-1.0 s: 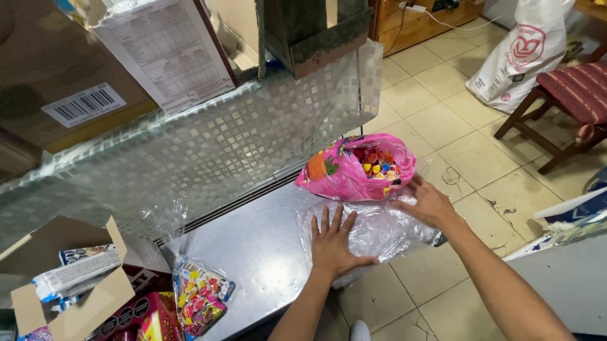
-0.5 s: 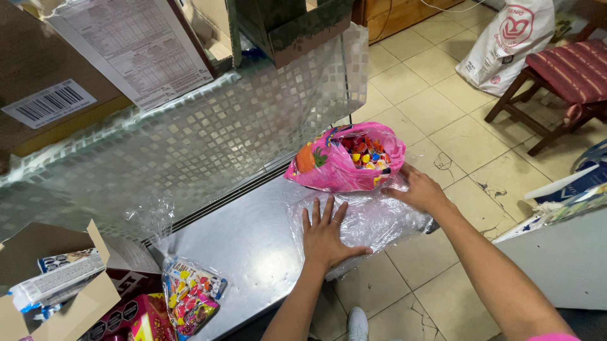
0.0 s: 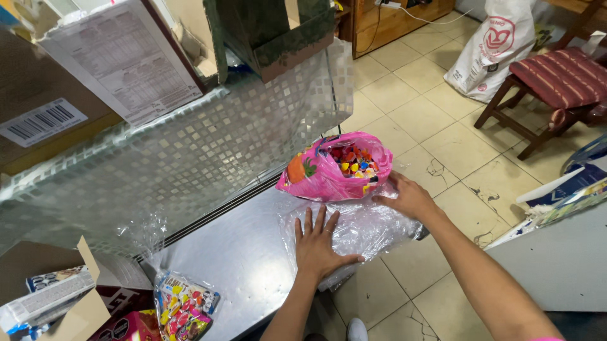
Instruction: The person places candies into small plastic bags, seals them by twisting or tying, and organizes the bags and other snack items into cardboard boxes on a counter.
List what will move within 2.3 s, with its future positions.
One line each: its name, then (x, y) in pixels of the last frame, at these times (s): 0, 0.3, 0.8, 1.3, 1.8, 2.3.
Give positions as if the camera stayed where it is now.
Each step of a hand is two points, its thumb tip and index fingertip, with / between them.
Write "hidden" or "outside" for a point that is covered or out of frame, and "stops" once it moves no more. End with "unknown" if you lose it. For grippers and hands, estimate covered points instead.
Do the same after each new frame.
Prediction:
left hand: (366, 266)/(338, 218) (365, 264)/(338, 217) (364, 264)/(336, 217) (361, 250)/(337, 217) (339, 255)/(330, 236) outside/(258, 338)
right hand: (371, 203)/(386, 179) (371, 203)/(385, 175) (371, 203)/(386, 175) (369, 199)/(383, 175) (407, 170)/(398, 164) (284, 288)/(282, 282)

